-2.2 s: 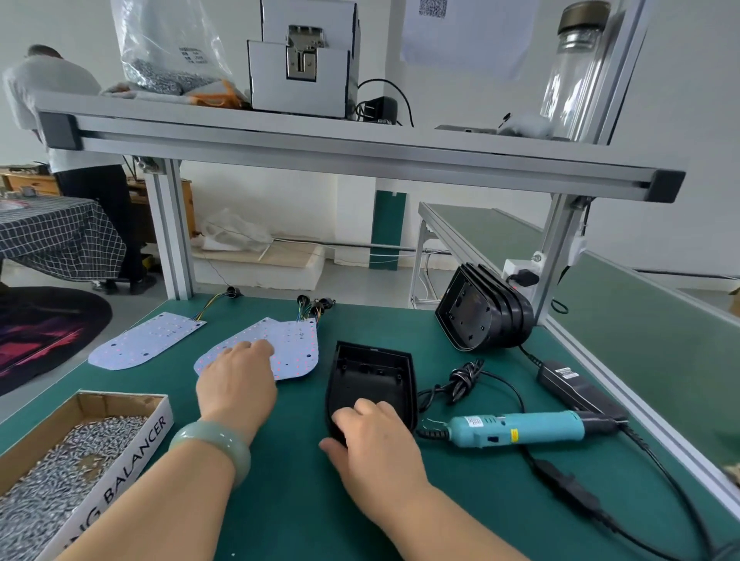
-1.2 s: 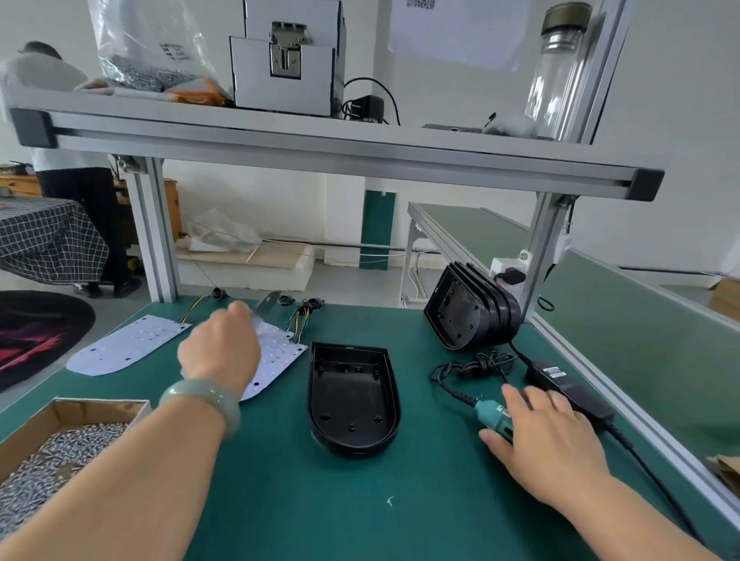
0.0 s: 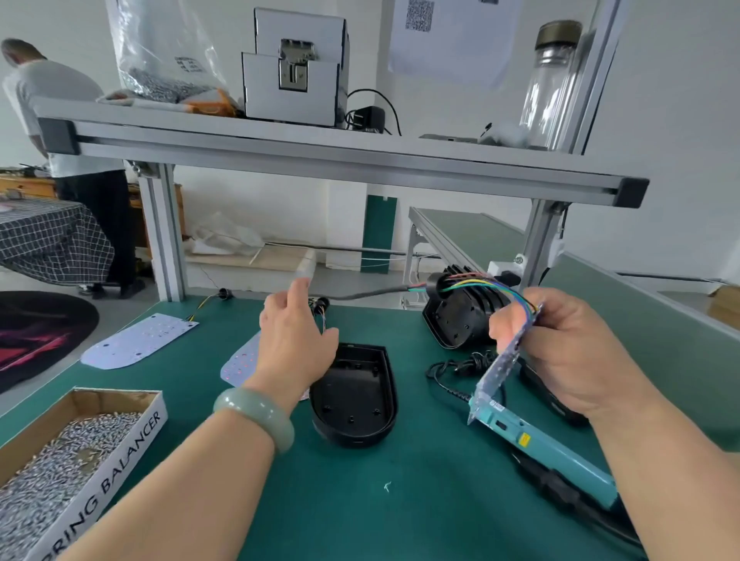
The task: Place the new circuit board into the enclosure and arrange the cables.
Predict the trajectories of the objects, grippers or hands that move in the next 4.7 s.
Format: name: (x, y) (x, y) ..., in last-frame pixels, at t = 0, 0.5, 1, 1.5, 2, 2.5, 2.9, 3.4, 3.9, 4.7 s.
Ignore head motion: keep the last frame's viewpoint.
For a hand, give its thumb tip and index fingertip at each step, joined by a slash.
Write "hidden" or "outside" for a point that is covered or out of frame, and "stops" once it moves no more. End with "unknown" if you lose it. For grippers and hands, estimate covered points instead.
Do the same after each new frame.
black plastic enclosure: (354, 393) (354, 393) (354, 393) (354, 393) (354, 393) (416, 384) (416, 388) (411, 391) (421, 380) (409, 390)
white LED circuit board with cable: (503, 364) (519, 349) (533, 336) (377, 374) (310, 381) (307, 371) (332, 391) (329, 400) (337, 417) (330, 375)
left hand: (327, 325)/(305, 276) (365, 332)/(367, 263) (265, 327)/(257, 356) (287, 327)/(312, 348) (282, 348)/(292, 357) (281, 342)/(303, 350) (317, 355)/(345, 372) (314, 359)/(340, 375) (325, 375)/(346, 380) (304, 343)/(328, 359)

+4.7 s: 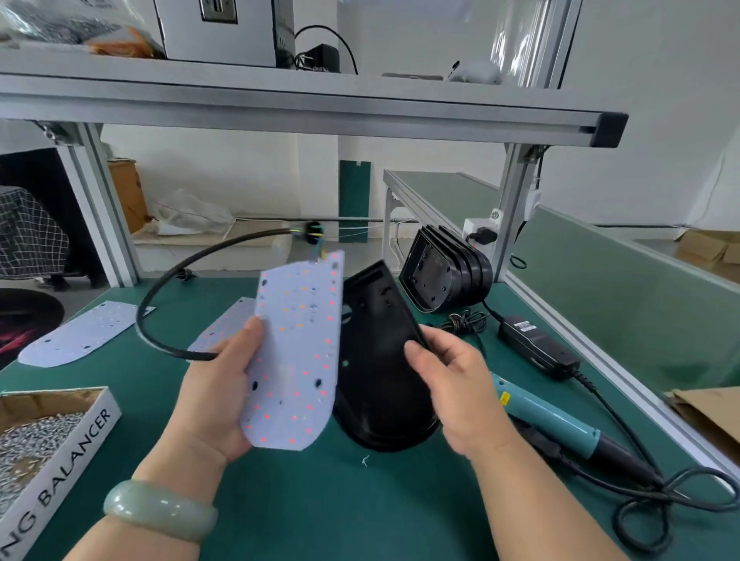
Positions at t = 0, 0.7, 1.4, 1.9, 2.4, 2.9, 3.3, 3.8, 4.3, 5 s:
black plastic enclosure: (382, 361) (336, 351) (385, 377) (259, 350) (350, 372) (285, 351) (344, 383) (329, 372) (363, 397) (375, 369)
white LED circuit board with cable: (294, 353) (337, 362) (332, 393) (226, 340) (302, 375) (228, 338) (308, 397) (270, 367) (329, 413) (359, 442)
left hand: (262, 321)/(290, 336) (303, 337)/(333, 349) (304, 346)/(329, 375) (206, 324)/(236, 326) (287, 341)/(309, 361) (240, 317)/(257, 352) (288, 348)/(319, 379) (265, 327)/(284, 370) (327, 362)/(337, 397) (344, 379)/(298, 424)
right hand: (400, 346)/(390, 332) (392, 331)/(345, 341) (372, 374)/(362, 359) (469, 348)/(488, 348) (384, 354)/(361, 324) (412, 328)/(442, 366) (397, 354)/(402, 290) (369, 334)/(409, 377) (398, 341)/(391, 337) (393, 354)/(394, 347)

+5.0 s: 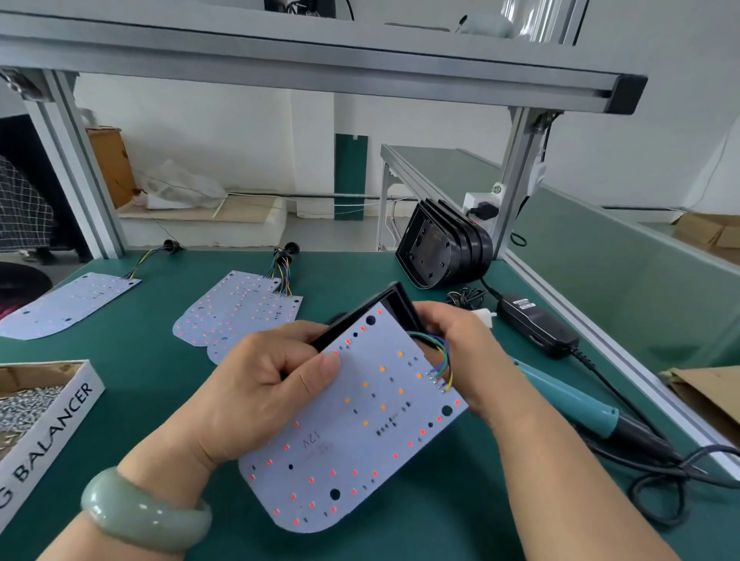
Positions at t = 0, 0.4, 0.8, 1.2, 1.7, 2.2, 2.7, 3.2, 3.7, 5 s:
black plastic enclosure: (376, 335) (372, 327) (369, 329) (382, 371) (365, 361) (368, 349) (360, 342) (359, 356) (352, 362) (343, 355)
white LED circuit board with cable: (353, 419) (347, 413) (346, 407) (323, 375) (307, 351) (321, 344) (340, 342) (351, 339) (349, 351) (341, 353)
left hand: (337, 354)/(288, 401) (333, 349)/(287, 395) (334, 346)/(278, 389) (304, 311)/(323, 364) (278, 308)/(323, 329) (287, 306)/(328, 334) (290, 294)/(289, 352) (312, 311)/(308, 297) (305, 304)/(298, 302) (330, 285)/(331, 280)
right hand: (390, 329)/(391, 322) (384, 329)/(387, 334) (383, 319)/(414, 348) (417, 301)/(377, 308) (378, 312)/(379, 325) (370, 315)/(358, 325) (411, 290)/(379, 283) (413, 279)/(393, 285) (401, 291)/(380, 287) (382, 309)/(383, 280)

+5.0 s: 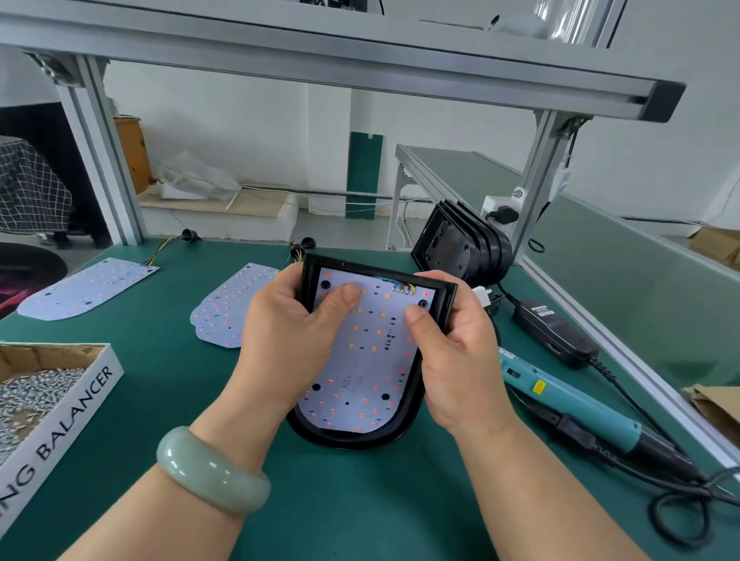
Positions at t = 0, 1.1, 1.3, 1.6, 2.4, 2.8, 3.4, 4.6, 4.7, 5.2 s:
black plastic enclosure: (365, 353) (335, 319) (331, 315) (305, 307) (286, 307) (289, 297) (299, 298) (356, 303) (351, 302) (347, 299)
left hand: (355, 282)/(358, 276) (338, 318)/(335, 288) (344, 316)/(341, 285) (314, 302)/(303, 269) (345, 296)/(390, 313) (341, 289)/(387, 302) (349, 302)/(377, 312) (361, 331)/(358, 329) (351, 329)/(348, 333) (342, 323)/(335, 318)
right hand: (406, 308)/(410, 279) (415, 303)/(392, 308) (403, 316)/(387, 338) (385, 319)/(368, 346) (353, 331)/(350, 346) (353, 333)/(335, 333) (366, 342)/(339, 324) (390, 312)/(373, 317) (395, 311)/(374, 289) (398, 300)/(391, 313)

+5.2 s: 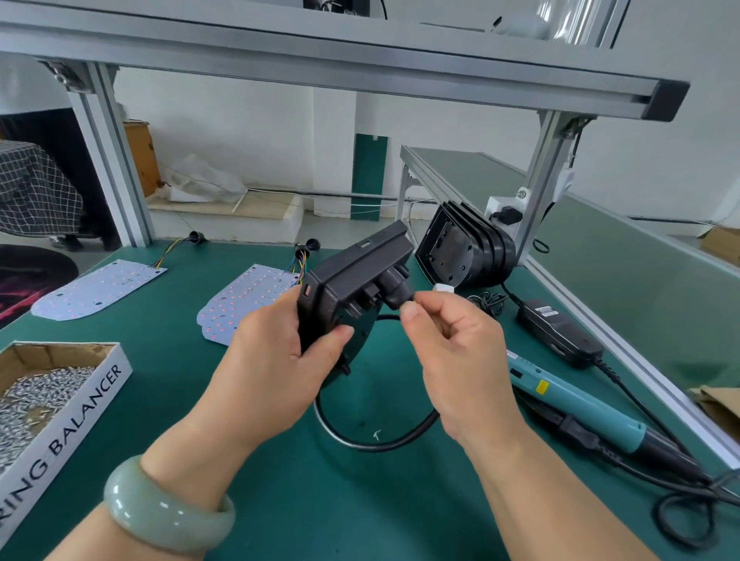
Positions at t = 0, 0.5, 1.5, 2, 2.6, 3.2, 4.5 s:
black plastic enclosure: (349, 298) (359, 303) (349, 327) (359, 312) (378, 312) (403, 368) (357, 385)
white LED circuit board with cable: hidden hidden hidden hidden (372, 272) (401, 359) (357, 386)
left hand: (345, 322)/(338, 318) (363, 333)/(349, 327) (362, 355)/(388, 293) (357, 353)/(385, 309) (402, 400)/(394, 267) (391, 370)/(355, 331) (317, 387)/(297, 403)
right hand: (400, 300)/(392, 312) (404, 306)/(404, 291) (400, 302)/(392, 268) (402, 308)/(400, 288) (447, 288)/(386, 272) (477, 294)/(444, 301) (390, 373)/(389, 373)

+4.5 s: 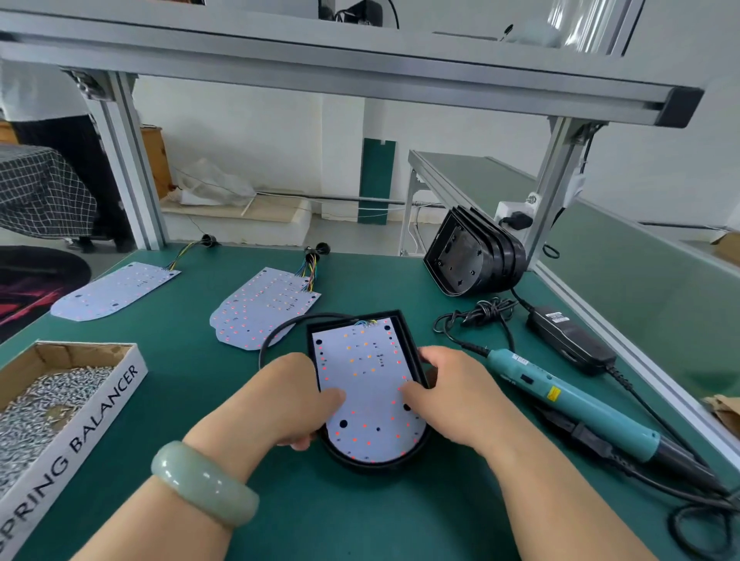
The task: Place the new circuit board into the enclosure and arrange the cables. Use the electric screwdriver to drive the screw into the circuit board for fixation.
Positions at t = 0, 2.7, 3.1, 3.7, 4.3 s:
black plastic enclosure: (368, 389) (368, 410) stops
white LED circuit board with cable: (368, 390) (370, 413) stops
teal electric screwdriver: (599, 416) (611, 335) (677, 325) (662, 314) (555, 339)
right hand: (400, 377)/(399, 377) (637, 271)/(602, 286) (650, 281)/(672, 285) (644, 281)/(671, 280) (538, 284)/(540, 303)

